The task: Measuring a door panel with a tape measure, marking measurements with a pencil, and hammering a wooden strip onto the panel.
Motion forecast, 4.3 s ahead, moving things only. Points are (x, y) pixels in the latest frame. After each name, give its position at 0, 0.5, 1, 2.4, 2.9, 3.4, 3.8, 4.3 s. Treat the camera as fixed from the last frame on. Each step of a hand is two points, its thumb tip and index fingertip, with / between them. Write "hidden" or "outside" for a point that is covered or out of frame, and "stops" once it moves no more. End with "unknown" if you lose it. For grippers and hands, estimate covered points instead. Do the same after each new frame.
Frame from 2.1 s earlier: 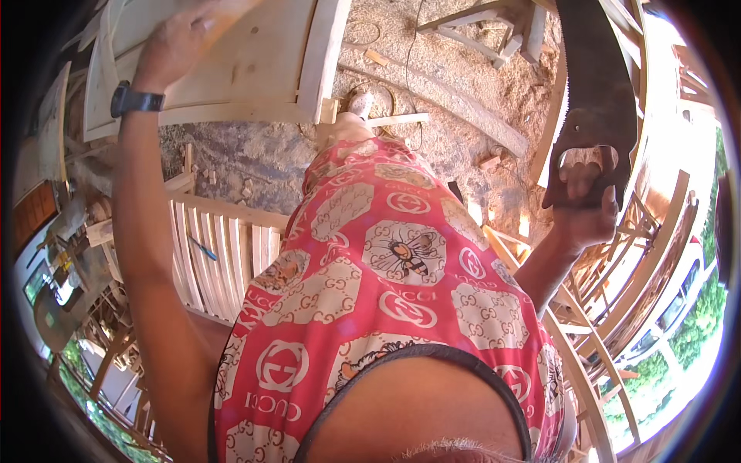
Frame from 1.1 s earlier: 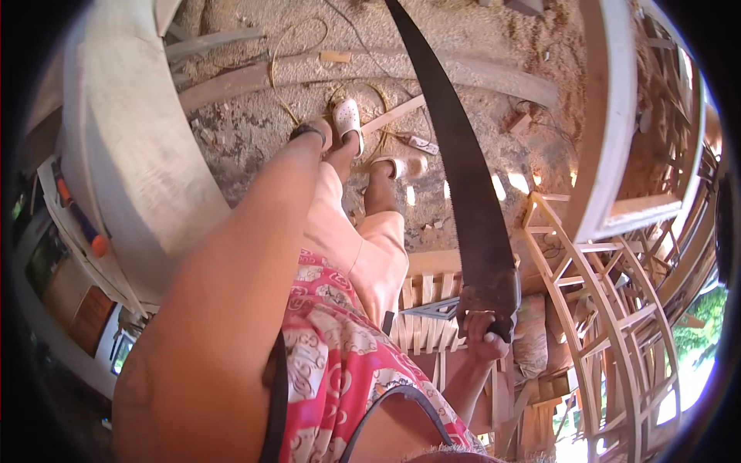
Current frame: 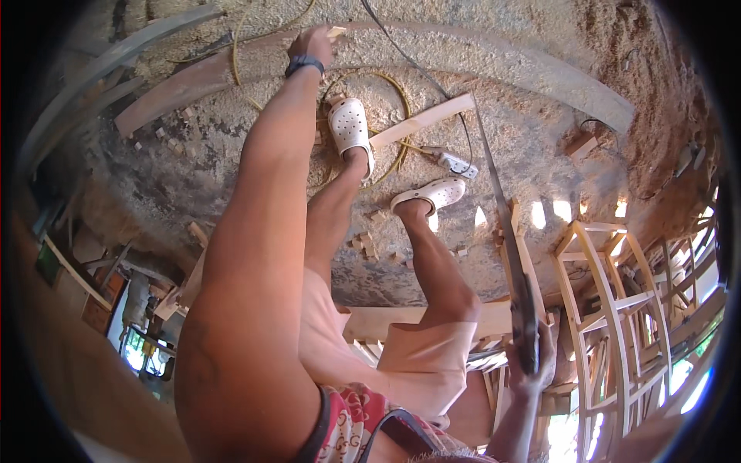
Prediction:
hand saw: (509, 237) (551, 303) (577, 367) hidden (78, 321) stops
small thin wood piece: (335, 32) (397, 212) (312, 403) (204, 435) (217, 455) (211, 458) (199, 447) (197, 451)
left hand: (329, 34)/(327, 30) (413, 255)/(403, 236) (308, 384)/(302, 372) (185, 441)/(188, 439) (202, 442)/(206, 443) outside stops
right hand: (514, 344)/(528, 327) (542, 376)/(542, 372) (560, 421)/(568, 410) outside outside/(155, 452) outside outside outside

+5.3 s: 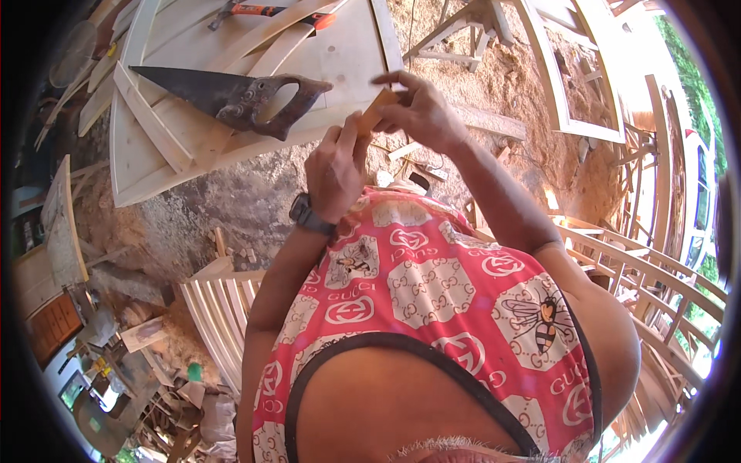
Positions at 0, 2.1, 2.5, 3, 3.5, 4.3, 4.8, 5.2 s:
small thin wood piece: (375, 112) (393, 86) (392, 100) (378, 133) (409, 68) hidden hidden hidden
left hand: (368, 137)/(359, 111) (379, 97)/(380, 100) (382, 104)/(378, 113) (370, 135)/(368, 141) (332, 164)/(327, 151) (320, 265)/(321, 275) (294, 227)/(295, 229) (298, 270)/(298, 268)
right hand: (381, 109)/(377, 85) (407, 72)/(400, 60) (406, 98)/(399, 92) (392, 127)/(385, 122) (413, 59)/(411, 60) (431, 56)/(434, 47) outside (407, 14)/(442, 1)

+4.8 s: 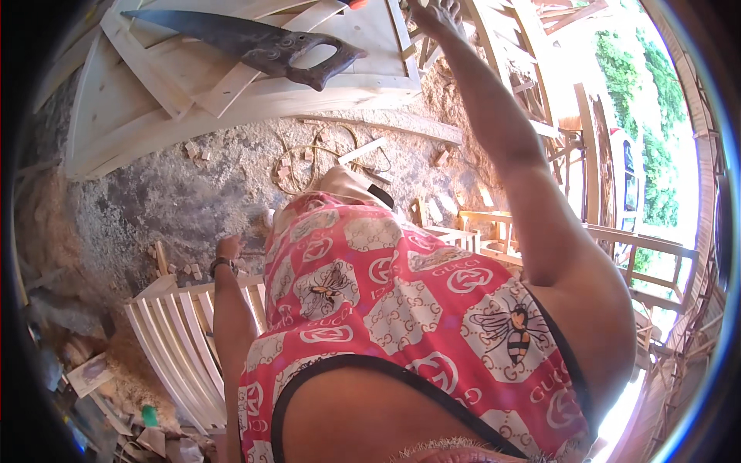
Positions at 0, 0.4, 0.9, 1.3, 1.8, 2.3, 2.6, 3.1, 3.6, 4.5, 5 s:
left hand: (240, 235)/(240, 237) (247, 282)/(245, 281) (241, 279)/(242, 280) (221, 261)/(223, 262) (211, 279)/(213, 280) (147, 290)/(154, 290) (96, 294)/(101, 294) (57, 242)/(60, 241) unknown
right hand: (402, 3)/outside (389, 17)/(419, 10) (401, 21)/(393, 32) unknown

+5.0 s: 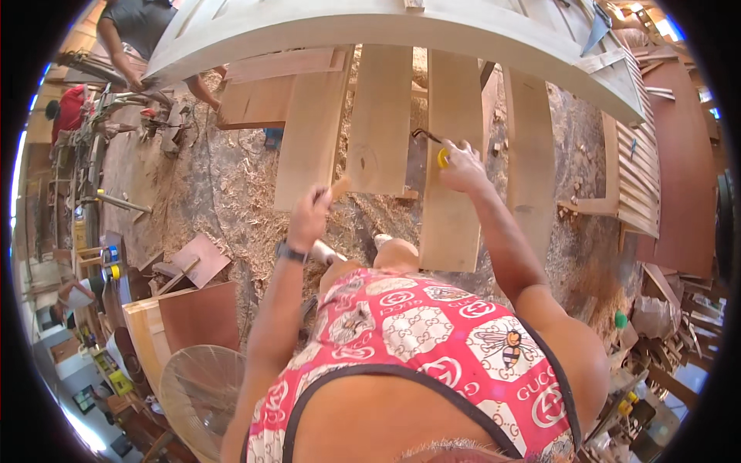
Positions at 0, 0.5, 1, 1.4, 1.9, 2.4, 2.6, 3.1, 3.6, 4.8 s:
small thin wood piece: (339, 188) (311, 60) hidden hidden hidden hidden hidden (315, 73) (315, 73) hidden
yellow tape measure: (445, 157) (446, 182) (381, 217) (341, 122) (263, 72) (246, 44) (241, 44) (234, 43) (228, 44) (240, 33)
long wooden strip: (415, 3) (415, 3) (415, 3) (415, 3) outside outside outside outside outside outside
left hand: (329, 193)/(330, 195) (304, 68)/(306, 66) (299, 62)/(310, 54) (293, 62)/(302, 62) (245, 43)/(251, 48) (235, 22)/(241, 21) (232, 22)/(239, 20) (231, 21)/(240, 20) (230, 25)/(240, 24) (238, 24)/(246, 22)
right hand: (450, 171)/(451, 139) (420, 172)/(429, 152) (344, 191)/(361, 174) (311, 102)/(321, 82) outside outside outside/(453, 7) (450, 12)/(474, 17) (487, 19)/(503, 24) (402, 76)/(437, 68)

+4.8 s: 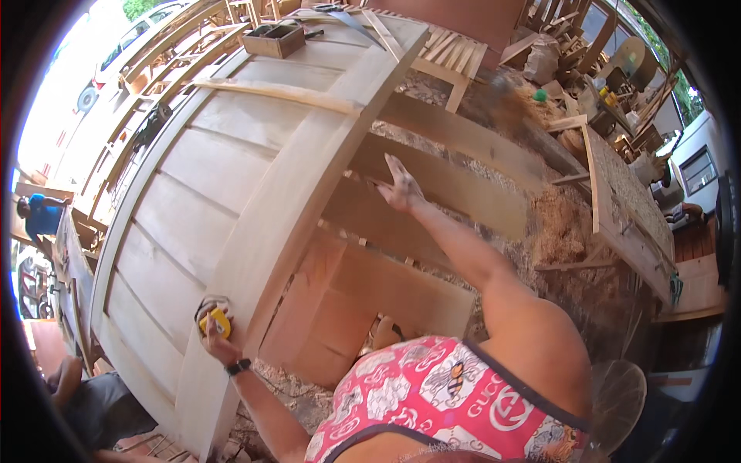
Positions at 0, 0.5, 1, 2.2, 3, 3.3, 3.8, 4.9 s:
yellow tape measure: (215, 323) (245, 294) hidden (325, 278) (325, 278) (325, 278) (325, 278) (413, 185)
long wooden strip: (278, 91) (278, 91) hidden (224, 104) (195, 144) (198, 138) (204, 154) (201, 158)
left hand: (209, 315)/(209, 306) (230, 288)/(238, 272) (380, 294)/(371, 282) (267, 113)/(249, 114) (248, 167)/(230, 164) (247, 165)/(228, 160) (251, 166)/(225, 168) (426, 175)/(386, 162)
right hand: (381, 186)/(391, 153) (488, 319)/(499, 304) (536, 297)/(541, 288) (489, 167)/(484, 161) (468, 152)/(461, 149) (475, 154)/(469, 148) (488, 149)/(482, 145) (415, 177)/(408, 185)

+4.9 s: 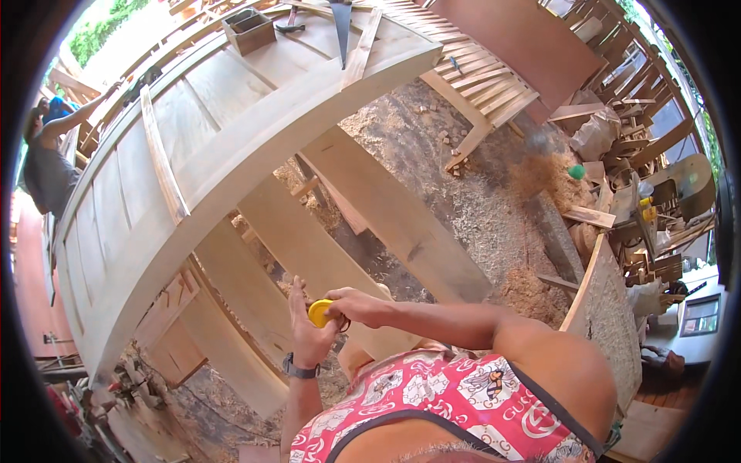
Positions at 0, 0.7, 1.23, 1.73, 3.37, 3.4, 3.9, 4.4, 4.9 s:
yellow tape measure: (322, 313) (384, 270) (302, 233) (318, 178) hidden hidden (286, 257) (277, 208) (272, 163)
left hand: (335, 316)/(294, 280) (398, 269)/(378, 239) (300, 253)/(296, 240) (322, 178)/(313, 168) (224, 308)/(224, 310) (231, 305)/(232, 308) (327, 249)/(320, 251) (340, 196)/(336, 186) (290, 166)/(285, 167)
right hand: (323, 311)/(317, 310) (393, 257)/(386, 248) (462, 78)/(456, 74) (428, 68)/(423, 65) (428, 386)/(427, 384) (427, 385)/(426, 384) (473, 356)/(470, 357) (547, 356)/(540, 356) (558, 339)/(560, 338)

